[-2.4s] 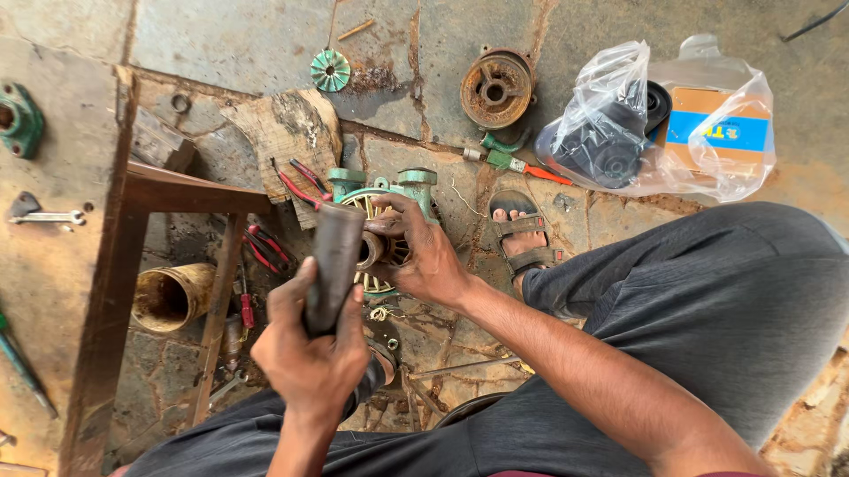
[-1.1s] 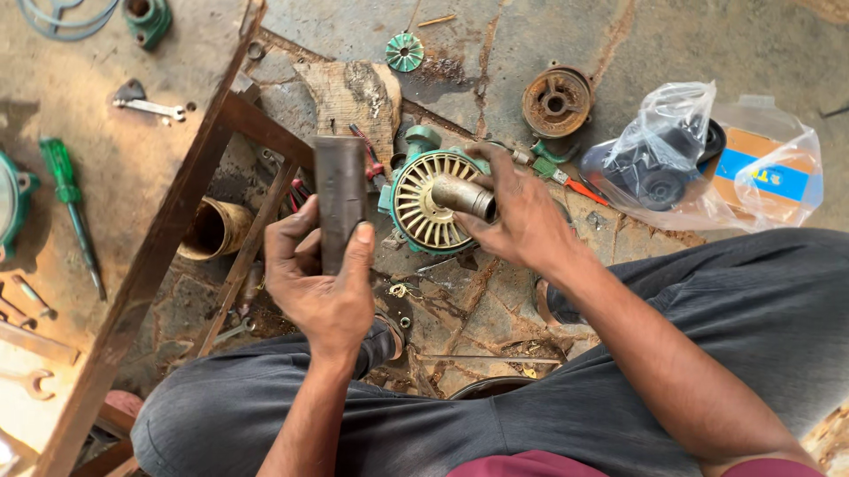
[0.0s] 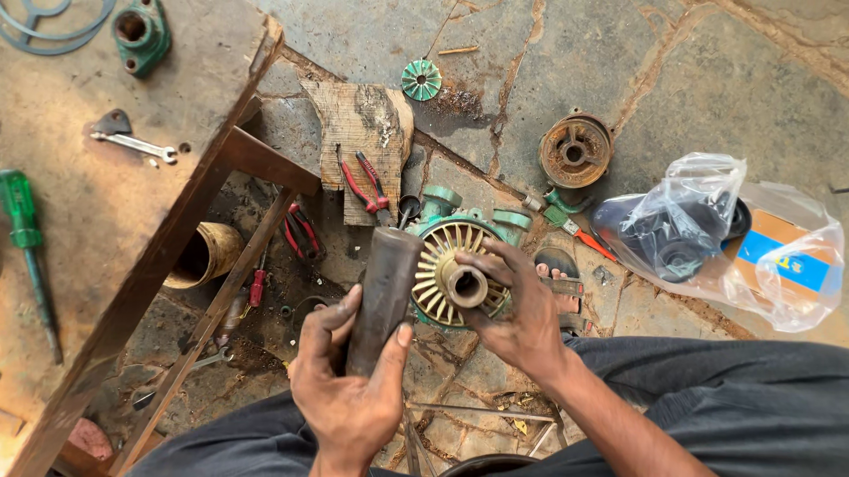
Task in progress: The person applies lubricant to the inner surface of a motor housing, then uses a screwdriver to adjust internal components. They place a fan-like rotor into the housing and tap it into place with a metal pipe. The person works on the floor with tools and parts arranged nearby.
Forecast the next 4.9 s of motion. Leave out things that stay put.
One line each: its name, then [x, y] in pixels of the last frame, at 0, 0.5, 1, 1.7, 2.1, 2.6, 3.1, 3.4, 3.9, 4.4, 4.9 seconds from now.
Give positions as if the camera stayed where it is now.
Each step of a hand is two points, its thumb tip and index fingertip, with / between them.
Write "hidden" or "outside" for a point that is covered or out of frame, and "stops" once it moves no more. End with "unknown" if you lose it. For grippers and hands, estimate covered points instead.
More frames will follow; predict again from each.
thick dark steel bar: [383, 299] [404, 299] [412, 304] [458, 312] [479, 346] [491, 362] [494, 367] [486, 314] [486, 332] [498, 330] [488, 313]
short hollow metal pipe: [463, 281] [458, 289] [463, 291] [486, 295] [459, 281] [464, 282] [470, 287] [479, 286] [481, 293] [491, 290] [486, 288]
left hand: [401, 327]/[360, 298] [416, 328]/[384, 293] [426, 332]/[392, 295] [458, 340]/[437, 297] [497, 374]/[456, 343] [502, 398]/[464, 377] [502, 405]/[468, 388] [489, 340]/[473, 298] [486, 353]/[475, 317] [495, 349]/[494, 316] [487, 334]/[481, 297]
right hand: [458, 302]/[494, 241] [453, 310]/[491, 251] [450, 312]/[493, 249] [452, 315]/[495, 247] [451, 302]/[502, 248] [456, 307]/[507, 252] [464, 310]/[513, 258] [465, 303]/[510, 255] [463, 307]/[504, 264] [471, 299]/[511, 258] [467, 301]/[512, 265]

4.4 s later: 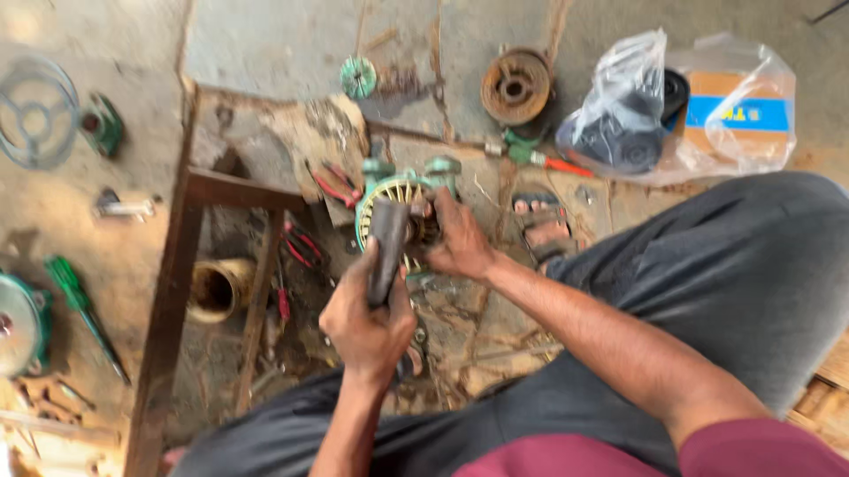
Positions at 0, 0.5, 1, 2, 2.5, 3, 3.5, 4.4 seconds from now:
thick dark steel bar: [385, 252] [375, 242] [383, 244] [377, 253] [374, 254] [364, 270] [351, 269] [334, 287]
short hollow metal pipe: [411, 229] [404, 229] [406, 227] [403, 234] [399, 234] [397, 242] [391, 237] [400, 243]
left hand: [396, 269]/[369, 240] [386, 259]/[358, 230] [394, 260]/[366, 232] [394, 266]/[355, 230] [390, 264]/[352, 226] [388, 274]/[343, 232] [372, 278]/[312, 250] [367, 244]/[323, 240]

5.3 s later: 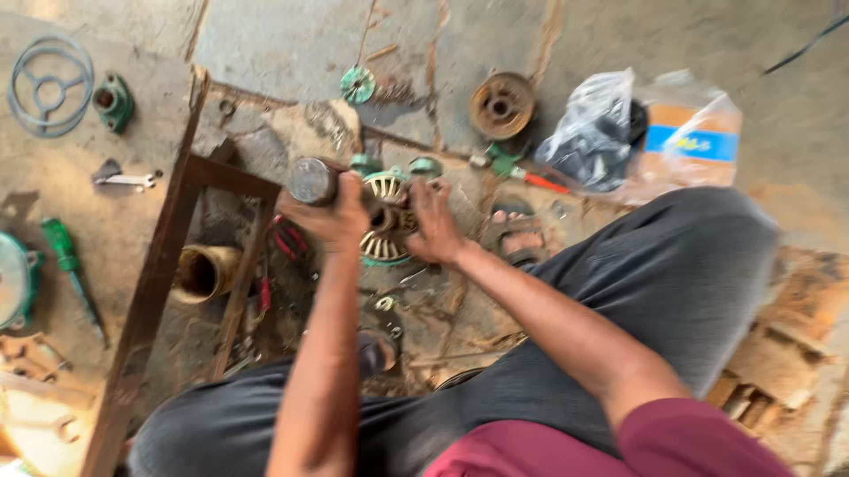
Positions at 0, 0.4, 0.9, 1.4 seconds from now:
thick dark steel bar: [316, 184] [350, 219] [343, 224] [270, 357]
short hollow metal pipe: [383, 217] [399, 221] [397, 225] [354, 233]
left hand: [356, 179]/[309, 177] [375, 197]/[335, 193] [382, 209]/[340, 207] [300, 349]/[271, 299]
right hand: [394, 247]/[409, 196] [397, 251]/[411, 203] [409, 245]/[406, 205] [354, 262]/[379, 198]

